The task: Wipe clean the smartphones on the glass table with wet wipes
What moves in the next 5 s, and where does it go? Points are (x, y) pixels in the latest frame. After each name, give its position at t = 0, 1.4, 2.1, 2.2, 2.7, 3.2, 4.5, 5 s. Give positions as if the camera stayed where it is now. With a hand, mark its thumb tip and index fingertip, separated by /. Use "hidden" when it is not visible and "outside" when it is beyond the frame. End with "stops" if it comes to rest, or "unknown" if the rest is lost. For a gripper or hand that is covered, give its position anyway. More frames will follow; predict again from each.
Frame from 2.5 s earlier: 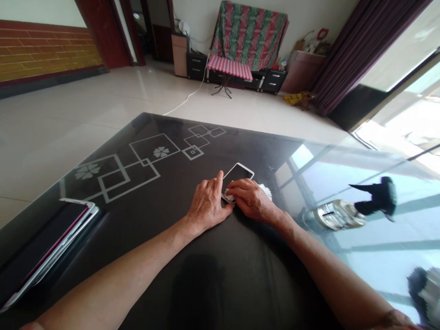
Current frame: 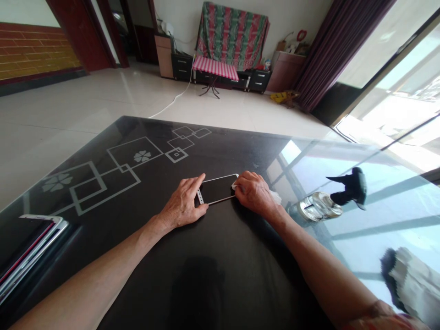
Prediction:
white wet wipe: (261, 192) (257, 191) (248, 196) (241, 199) (254, 199) (253, 209) (254, 199) (257, 207)
right hand: (237, 187)/(234, 189) (233, 183)/(230, 182) (224, 190)/(219, 191) (217, 195)/(212, 195) (233, 187)/(228, 188) (237, 188)/(233, 191) (245, 189)/(240, 194) (242, 184)/(236, 186)

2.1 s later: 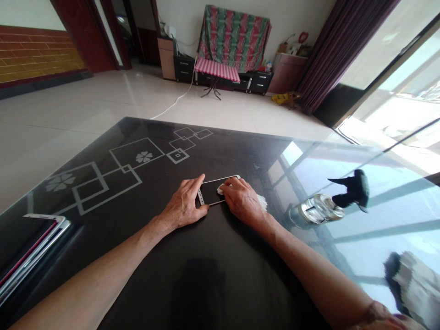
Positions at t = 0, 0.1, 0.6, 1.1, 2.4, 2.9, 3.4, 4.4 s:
white wet wipe: (249, 197) (242, 200) (255, 201) (254, 211) (255, 200) (258, 208) (253, 206) (239, 208)
right hand: (225, 191)/(220, 192) (218, 196)/(213, 196) (234, 188)/(229, 189) (238, 189)/(234, 192) (246, 190)/(241, 196) (243, 185)/(237, 187) (240, 183)/(236, 185) (222, 193)/(216, 192)

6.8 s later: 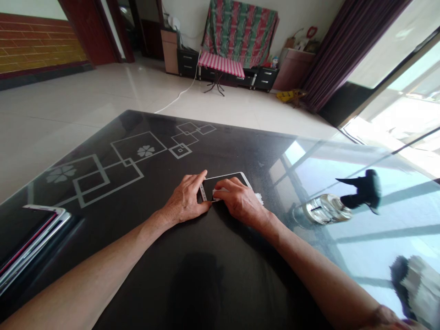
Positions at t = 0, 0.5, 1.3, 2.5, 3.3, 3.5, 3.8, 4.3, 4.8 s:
white wet wipe: (244, 198) (260, 191) (260, 199) (237, 186) (232, 187) (231, 186) (231, 186) (235, 188) (235, 188)
right hand: (224, 196)/(214, 201) (250, 180)/(240, 183) (250, 182)/(240, 183) (224, 188)/(214, 184) (213, 187)/(204, 184) (211, 187)/(201, 184) (212, 188)/(203, 186) (215, 193)/(206, 192) (213, 189)/(204, 188)

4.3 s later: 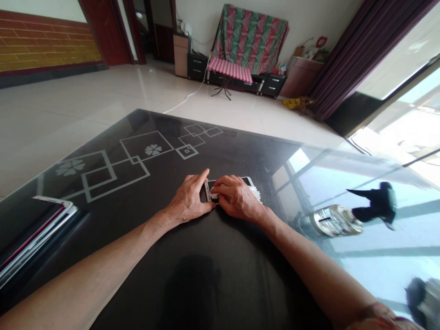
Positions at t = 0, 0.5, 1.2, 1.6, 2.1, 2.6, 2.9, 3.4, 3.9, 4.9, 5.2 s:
white smartphone with black screen: (230, 190) (229, 190) (231, 192) (232, 191) (232, 191) (230, 189) (227, 187) (225, 185) (223, 185) stops
white wet wipe: (241, 192) (241, 192) (244, 198) (244, 196) (248, 195) (258, 194) (256, 191) (253, 189) (254, 197) (246, 193) (246, 195)
left hand: (211, 203)/(209, 170) (209, 202)/(211, 171) (206, 202)/(212, 173) (204, 202)/(214, 173) (216, 207)/(216, 174) (214, 202)/(214, 173) (209, 200)/(213, 167) (206, 197)/(214, 163) (209, 198)/(210, 167) (193, 189)/(208, 174) (194, 189)/(208, 174)
right hand: (220, 196)/(211, 194) (219, 192)/(210, 190) (221, 205)/(212, 204) (223, 198)/(214, 199) (234, 191)/(225, 192) (236, 194)/(228, 195) (242, 185)/(233, 183) (237, 186)/(228, 185) (237, 186)/(228, 185) (235, 182)/(228, 181) (234, 181)/(226, 182)

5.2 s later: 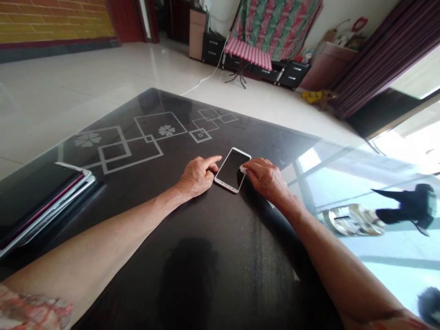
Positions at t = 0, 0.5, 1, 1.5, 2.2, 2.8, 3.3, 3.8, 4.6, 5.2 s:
white smartphone with black screen: (233, 171) (239, 174) (241, 174) (241, 175) (214, 179) (223, 166) (226, 164) stops
white wet wipe: (259, 184) (263, 184) (282, 183) (287, 184) (272, 194) (271, 189) (272, 193) (272, 195) stops
left hand: (207, 173)/(222, 159) (213, 178)/(232, 166) (217, 176)/(242, 161) (223, 181)/(255, 177) (226, 188)/(238, 163) (228, 177)/(244, 142) (231, 175)/(243, 137) stops
right hand: (249, 169)/(240, 169) (252, 173)/(242, 174) (261, 167)/(252, 168) (271, 161)/(262, 162) (257, 167)/(248, 166) (258, 162)/(251, 161) stops

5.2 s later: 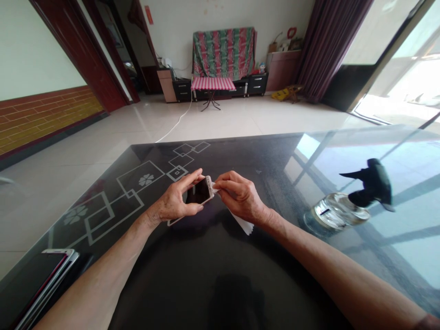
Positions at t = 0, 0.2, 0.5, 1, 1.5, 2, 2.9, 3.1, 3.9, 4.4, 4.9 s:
white smartphone with black screen: (192, 197) (191, 196) (190, 195) (191, 197) (189, 197) (185, 198) (187, 205) (187, 205) (186, 211) (187, 210) (190, 211)
left hand: (201, 207)/(203, 169) (201, 206)/(202, 169) (199, 203)/(200, 166) (198, 204)/(201, 166) (196, 204)/(200, 167) (187, 202)/(196, 167) (200, 204)/(200, 177) (199, 203)/(200, 178) (181, 194)/(190, 177) (171, 204)/(199, 187) (173, 216)/(197, 200)

